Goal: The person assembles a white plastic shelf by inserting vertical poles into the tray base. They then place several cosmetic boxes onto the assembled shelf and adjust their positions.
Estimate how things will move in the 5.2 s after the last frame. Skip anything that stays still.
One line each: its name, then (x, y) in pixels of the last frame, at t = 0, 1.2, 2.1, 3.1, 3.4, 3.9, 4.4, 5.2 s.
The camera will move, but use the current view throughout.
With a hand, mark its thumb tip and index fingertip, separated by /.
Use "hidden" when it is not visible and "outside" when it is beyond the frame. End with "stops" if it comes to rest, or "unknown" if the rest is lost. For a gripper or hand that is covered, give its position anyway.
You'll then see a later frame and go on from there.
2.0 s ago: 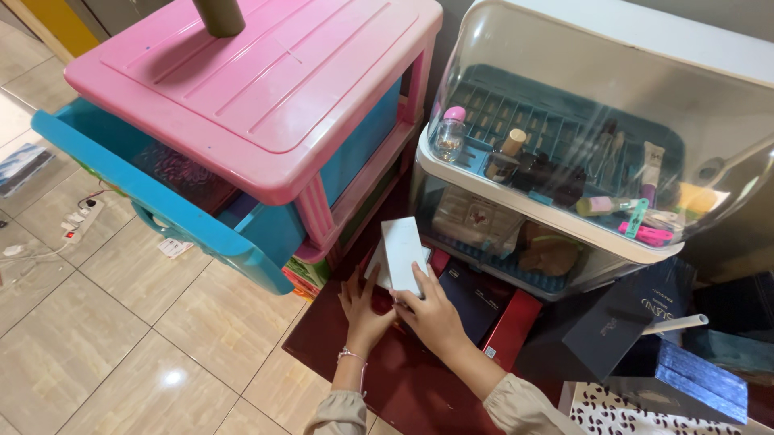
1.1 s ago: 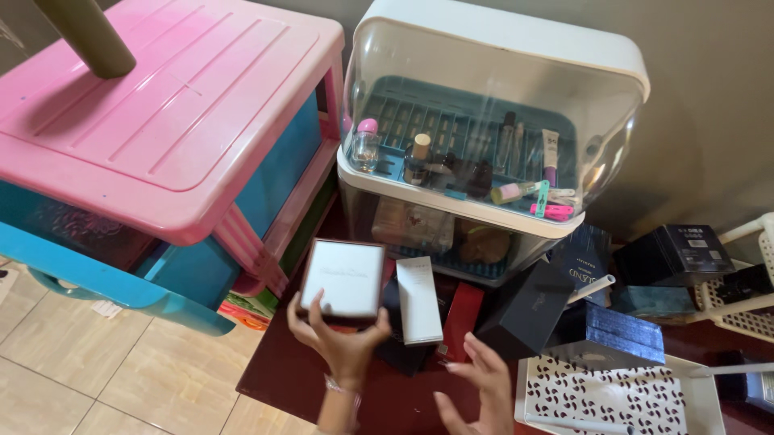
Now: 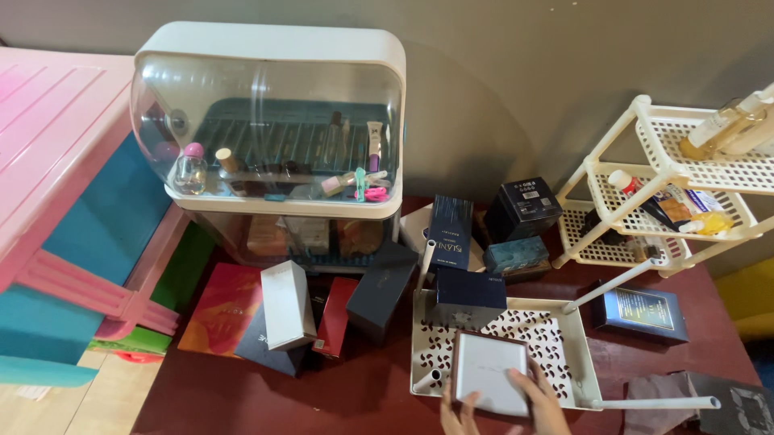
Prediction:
slim white box: (287, 304) (287, 304) (287, 304) (287, 304) (286, 298) (310, 292) (304, 293) (304, 293)
square brown box with silver lid: (491, 373) (449, 350) (450, 346) (443, 354) stops
orange and pink box: (223, 309) (223, 309) (223, 309) (223, 309) (227, 304) (261, 305) (182, 299) (349, 291)
navy Theoreme box: (266, 342) (266, 342) (266, 342) (266, 342) (266, 342) (266, 311) (280, 335) (280, 335)
left hand: (502, 416)/(466, 381) (482, 393)/(456, 357) (482, 393)/(461, 359) (279, 320)/(250, 289) (220, 306)/(201, 296) (241, 330)/(207, 340) (162, 315)/(124, 304) (246, 246)/(254, 215)
right hand: (517, 370)/(525, 358) (470, 354)/(499, 328) (462, 356)/(478, 320) (358, 319)/(395, 246) (251, 359)/(257, 320) (254, 365)/(248, 331) (242, 367)/(252, 321) (436, 255)/(437, 239)

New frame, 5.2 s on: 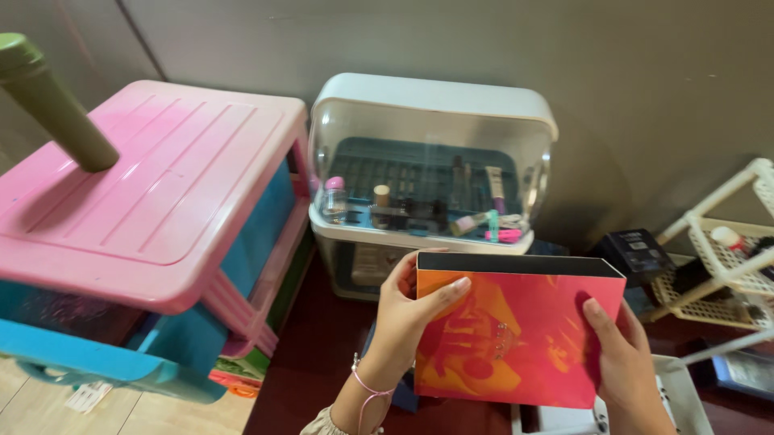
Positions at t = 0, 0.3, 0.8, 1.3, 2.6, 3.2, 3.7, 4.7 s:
orange and pink box: (514, 332) (628, 358) (756, 361) (719, 391) (651, 360) (644, 358) (669, 356) (669, 356)
left hand: (461, 282)/(447, 253) (583, 300)/(557, 268) (721, 388)/(677, 350) (680, 397)/(676, 348) (623, 361)/(613, 328) (622, 362)/(617, 325) (700, 392)/(692, 338) (519, 364)/(466, 326)
right hand: (592, 304)/(583, 288) (722, 334)/(701, 319) outside (743, 414)/(755, 374) (666, 373)/(677, 339) (660, 389)/(683, 340) (655, 386)/(700, 327) (609, 372)/(642, 301)

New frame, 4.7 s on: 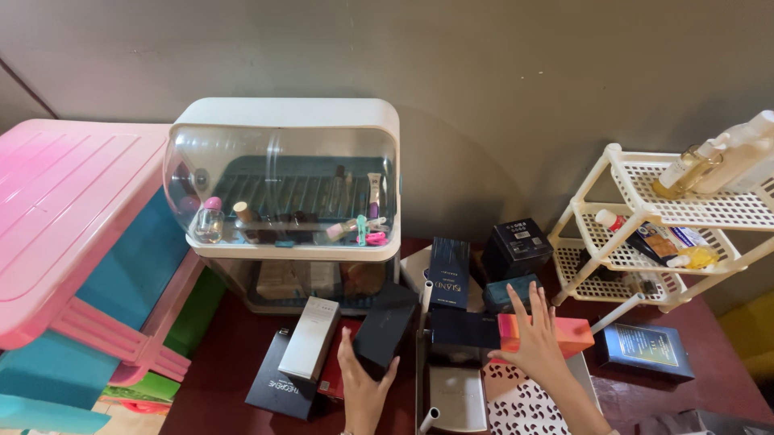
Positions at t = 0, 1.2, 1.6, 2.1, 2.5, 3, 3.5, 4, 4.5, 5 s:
navy Theoreme box: (283, 378) (284, 371) (271, 369) (236, 386) (219, 387) (289, 360) (415, 322) (535, 379) (558, 399) (530, 376)
left hand: (398, 359)/(343, 327) (309, 410)/(265, 357) (296, 411)/(268, 360) (258, 430)/(217, 382) (243, 431)/(191, 384) (283, 418)/(233, 349) (362, 360)/(358, 322) (490, 412)/(483, 356) (537, 416)/(518, 360) (503, 399)/(487, 370)
right hand: (490, 357)/(511, 286) (422, 319)/(441, 279) (362, 376)/(351, 356) (317, 367)/(296, 350) (333, 388)/(297, 353) (336, 345)/(344, 324) (474, 364)/(474, 340) (598, 430)/(641, 359) (558, 425)/(570, 381) (534, 402)/(553, 376)

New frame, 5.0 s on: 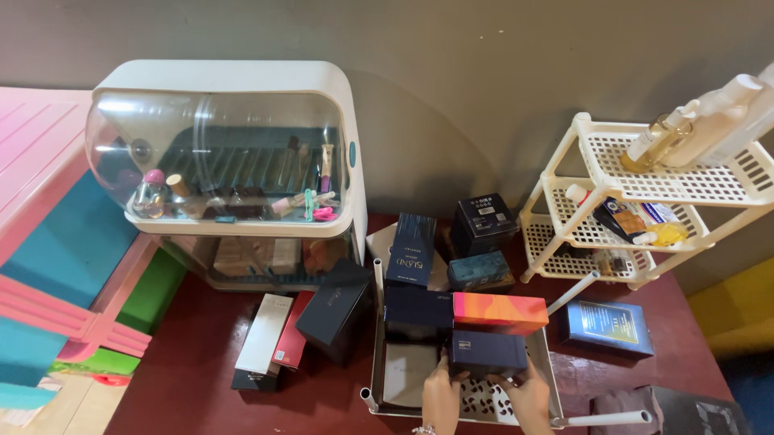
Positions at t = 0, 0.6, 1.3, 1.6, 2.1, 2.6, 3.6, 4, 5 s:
navy Theoreme box: (487, 353) (484, 342) (486, 339) (488, 342) (487, 341) (493, 338) stops
black cube box with white labels: (484, 224) (484, 224) (484, 224) (484, 224) (484, 224) (484, 224) (414, 223) stops
brown and gold box with dark top: hidden hidden hidden hidden hidden (435, 216) (435, 216) (486, 235) (481, 222)
left hand: (457, 376)/(443, 347) (448, 367)/(441, 351) (447, 365)/(444, 350) (456, 364)/(449, 362) (469, 352)/(458, 336) (412, 291)/(405, 266) (398, 257)/(388, 227) (462, 239)/(465, 206) (475, 251)/(466, 259)
right hand: (491, 378)/(512, 352) (485, 364)/(509, 351) (488, 362)/(509, 348) (486, 365)/(525, 339) (476, 355)/(519, 333) (490, 245)/(531, 220) (420, 248)/(430, 195) (492, 238)/(511, 232) (497, 252)/(495, 265)

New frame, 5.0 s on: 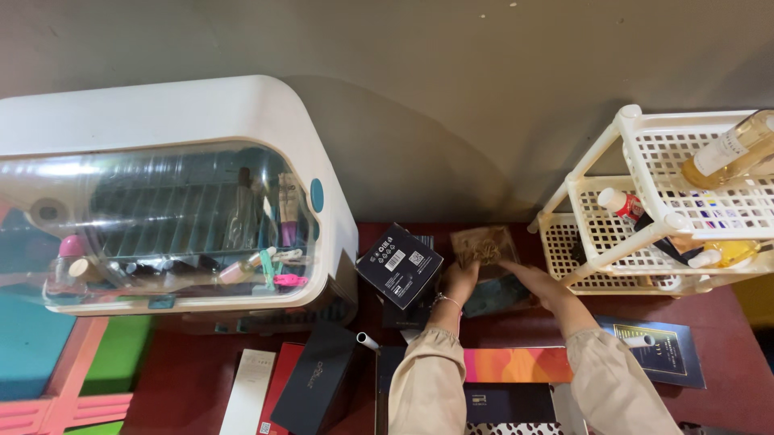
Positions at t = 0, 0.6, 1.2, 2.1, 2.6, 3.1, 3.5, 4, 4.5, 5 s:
navy Theoreme box: (508, 402) (508, 402) (508, 402) (507, 424) outside outside outside outside outside outside
brown and gold box with dark top: (484, 250) (498, 239) (523, 264) outside outside outside outside (511, 407) (517, 408) (504, 408)
left hand: (478, 259)/(468, 265) (480, 237)/(462, 226) (481, 242)/(465, 216) outside/(457, 395) outside outside outside/(461, 425) outside/(448, 403) outside/(454, 402) outside/(459, 402)
right hand: (504, 260)/(502, 270) (510, 229)/(540, 216) (555, 234)/(572, 208) outside/(593, 399) outside/(607, 406) outside/(553, 415) (532, 431)/(538, 373) (540, 408)/(535, 360) (569, 386)/(536, 380) (552, 382)/(531, 374)

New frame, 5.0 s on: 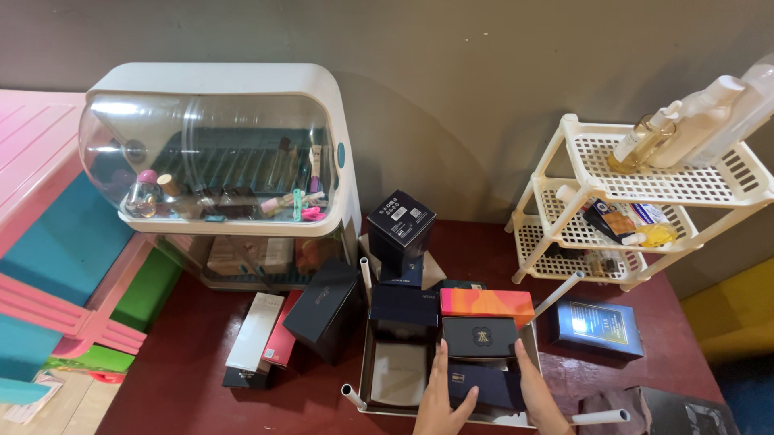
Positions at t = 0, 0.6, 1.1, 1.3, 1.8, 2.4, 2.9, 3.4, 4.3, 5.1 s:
navy Theoreme box: (484, 385) (476, 383) (473, 375) (473, 374) (443, 373) (443, 373) (443, 373) (443, 373) (484, 366) (495, 368)
red box: (282, 331) (282, 331) (282, 331) (282, 331) (282, 331) (291, 325) (259, 319) (407, 348) (603, 384) (608, 348)
left hand: (475, 391)/(439, 344) (462, 384)/(420, 355) (458, 376)/(418, 352) (464, 381)/(421, 351) (447, 390)/(437, 353) (290, 355)/(272, 335) (262, 347)/(224, 334) (339, 376)/(329, 347) (472, 391)/(482, 358) (486, 366)/(479, 322)
right hand: (520, 342)/(505, 346) (542, 359)/(511, 343) (536, 370)/(511, 350) (527, 370)/(511, 353) (535, 364)/(528, 335) (457, 342)/(467, 321) (441, 342)/(454, 326) (474, 376)/(469, 355) (619, 420)/(677, 394) (650, 380)/(666, 323)

